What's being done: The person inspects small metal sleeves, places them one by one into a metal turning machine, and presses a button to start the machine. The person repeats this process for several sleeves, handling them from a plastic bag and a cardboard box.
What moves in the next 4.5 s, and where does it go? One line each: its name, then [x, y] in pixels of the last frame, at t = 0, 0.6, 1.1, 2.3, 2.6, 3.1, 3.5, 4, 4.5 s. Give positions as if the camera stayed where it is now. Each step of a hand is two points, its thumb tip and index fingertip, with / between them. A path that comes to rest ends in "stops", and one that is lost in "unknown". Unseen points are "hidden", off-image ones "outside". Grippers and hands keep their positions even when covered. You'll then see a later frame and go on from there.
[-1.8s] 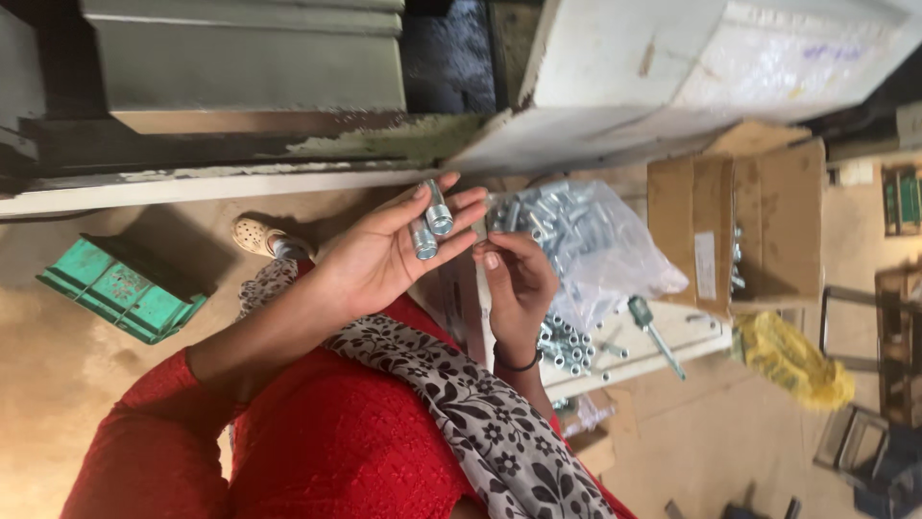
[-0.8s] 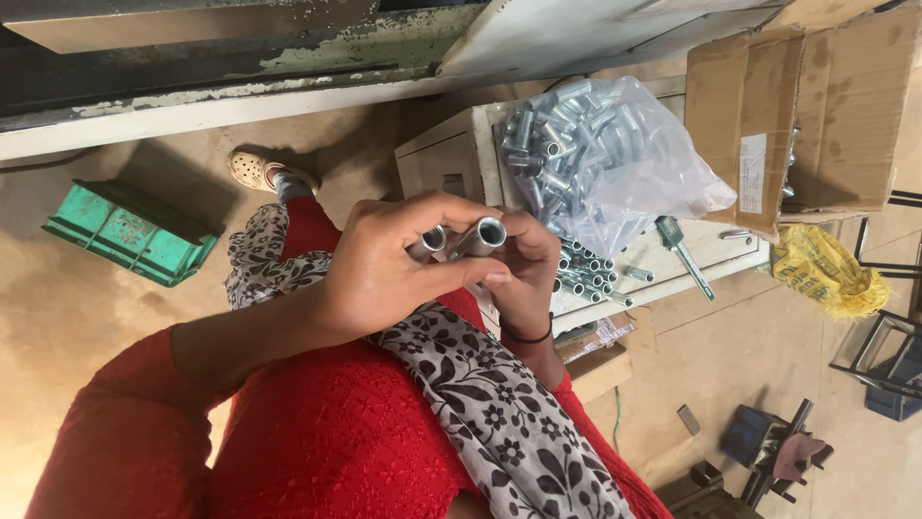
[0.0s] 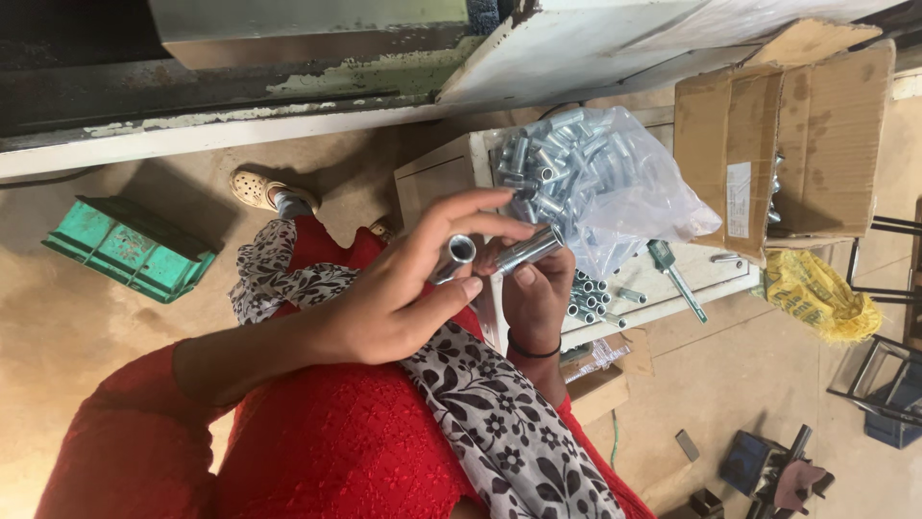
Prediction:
small silver metal sleeve: [524, 252] [523, 252] [525, 253] [543, 319] [648, 321] [623, 298] [719, 314] [546, 186] outside
small silver metal sleeve: [455, 257] [459, 262] [464, 267] [515, 290] [649, 304] [661, 302] [676, 299] hidden hidden
orange sliding machine door with window: [187, 65] [187, 65] [187, 65] [187, 65] [187, 65] [187, 65] [187, 65] outside outside
left hand: [475, 276]/[501, 191] [484, 277]/[501, 197] [484, 287]/[507, 207] [556, 316]/[599, 254] [571, 303]/[595, 238] [531, 245]/[545, 195] [434, 191]/[448, 135] outside outside
right hand: [521, 270]/[512, 245] [523, 269]/[511, 245] [532, 271]/[507, 247] [521, 300]/[540, 282] [640, 300]/[655, 303] [614, 286]/[624, 291] [716, 319]/[729, 295] [574, 214]/[564, 165] outside

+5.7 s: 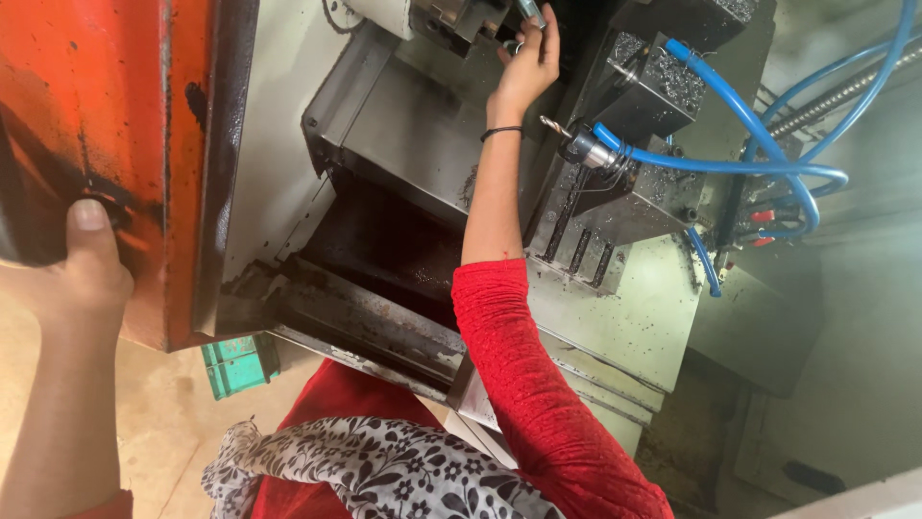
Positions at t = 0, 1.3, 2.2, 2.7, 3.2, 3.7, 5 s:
small silver metal sleeve: [530, 12] [509, 11] hidden hidden hidden hidden hidden
small silver metal sleeve: [511, 48] hidden [515, 328] outside outside outside outside
orange sliding machine door with window: [108, 166] [99, 177] [86, 245] [171, 261] [438, 277] stops
left hand: [97, 205]/[42, 156] [74, 228]/[0, 165] [150, 332]/[5, 280] [292, 480]/[258, 435] outside outside outside
right hand: [535, 24]/[546, 6] [536, 7]/[517, 42] [555, 335]/[544, 300] outside outside outside outside

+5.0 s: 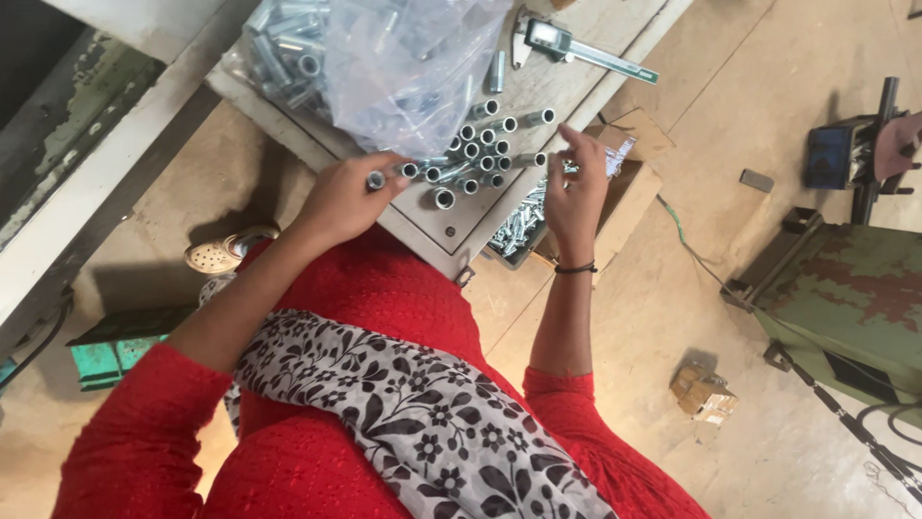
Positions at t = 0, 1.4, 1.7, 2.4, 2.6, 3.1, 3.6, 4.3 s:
small silver metal sleeve: [376, 180] hidden hidden [368, 156] [366, 160] [366, 161] hidden hidden
left hand: [403, 177]/[400, 170] [352, 162]/[349, 148] [349, 173]/[355, 142] [356, 173]/[341, 168] [365, 177]/[345, 167] [366, 178]/[352, 158] [395, 189]/[375, 147] [404, 190]/[395, 162]
right hand: [553, 157]/[565, 125] outside outside [469, 36]/[477, 20] [440, 85]/[465, 54] [454, 163]/[473, 93] [451, 190]/[474, 107] [439, 172]/[445, 126]

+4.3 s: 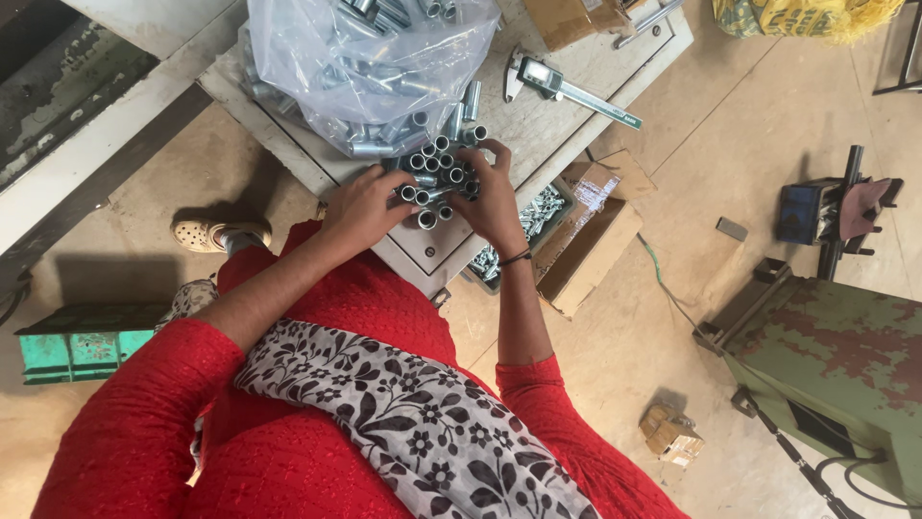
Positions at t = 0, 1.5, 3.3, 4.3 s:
handful of silver metal sleeves: [412, 195] [403, 217] hidden hidden
left hand: [414, 211]/[409, 183] [417, 236]/[409, 208] [570, 53]/[569, 22] [403, 200]/[422, 139]
right hand: [449, 197]/[459, 155] [466, 178]/[474, 160] [542, 135]/[549, 105] [442, 177]/[448, 120]

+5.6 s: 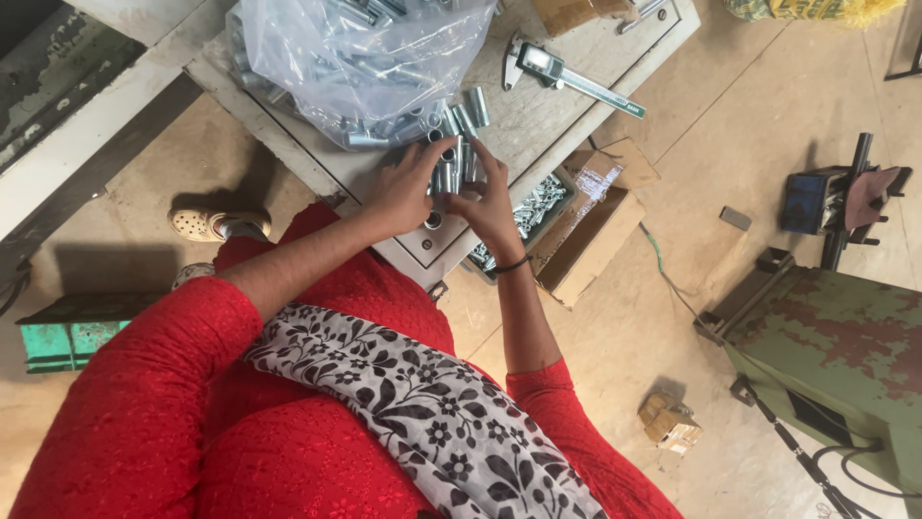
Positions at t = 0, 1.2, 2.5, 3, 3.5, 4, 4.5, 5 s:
bunch of silver metal sleeves: [452, 167] [554, 98] hidden hidden hidden hidden hidden hidden
small silver metal sleeve: hidden hidden [677, 164] [602, 226] [579, 213] [544, 212] [536, 227] [546, 209]
left hand: [432, 198]/[451, 138] [538, 146]/[584, 59] [734, 204]/[784, 81] [619, 296]/[660, 147] [595, 260]/[616, 147] [553, 218]/[610, 152] [519, 206]/[558, 179] [529, 223]/[533, 156]
right hand: [441, 201]/[474, 137] [549, 137]/[576, 57] [625, 239]/[699, 153] [555, 304]/[669, 214] [526, 292]/[649, 200] [491, 278]/[626, 213] [481, 266]/[640, 243] [566, 255]/[573, 220]

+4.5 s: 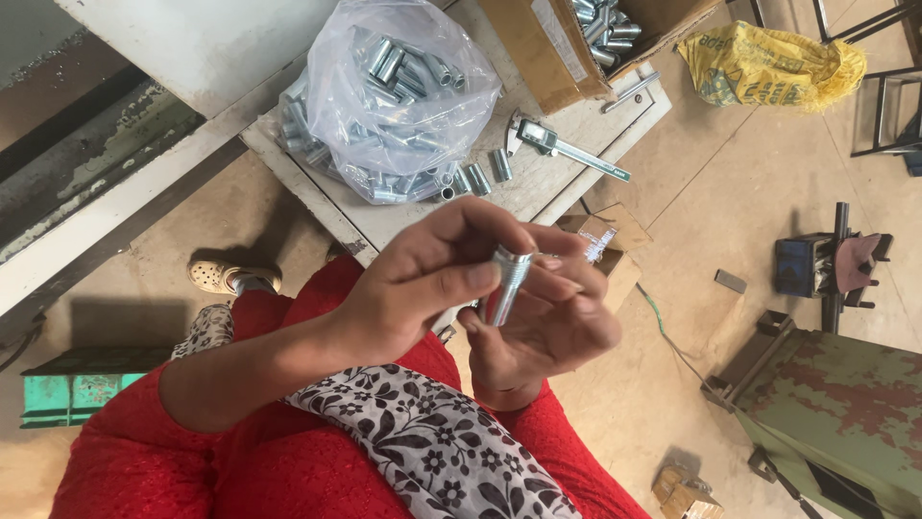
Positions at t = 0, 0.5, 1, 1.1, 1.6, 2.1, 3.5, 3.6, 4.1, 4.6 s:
small silver metal sleeve: [506, 285] [517, 270] [501, 265] [499, 259] [563, 61] hidden hidden hidden hidden hidden
pair of silver metal sleeves: hidden hidden hidden hidden [466, 197] [466, 197] hidden hidden [473, 193] [447, 206]
left hand: [490, 270]/[520, 248] [497, 283]/[500, 231] [488, 272]/[491, 222] [489, 268]/[488, 220] [471, 184]/[457, 109] [436, 225]/[436, 191] [447, 207]/[450, 178] [447, 207]/[452, 176] [451, 210]/[461, 174] [433, 230]/[434, 192]
right hand: [465, 317]/[588, 298] [538, 307]/[545, 277] [549, 280]/[505, 268] [546, 268]/[499, 264] [576, 86]/[581, 91] [552, 100]/[548, 100] [452, 205]/[464, 156] [453, 205]/[465, 155] [454, 213]/[468, 163] [454, 209]/[468, 172]

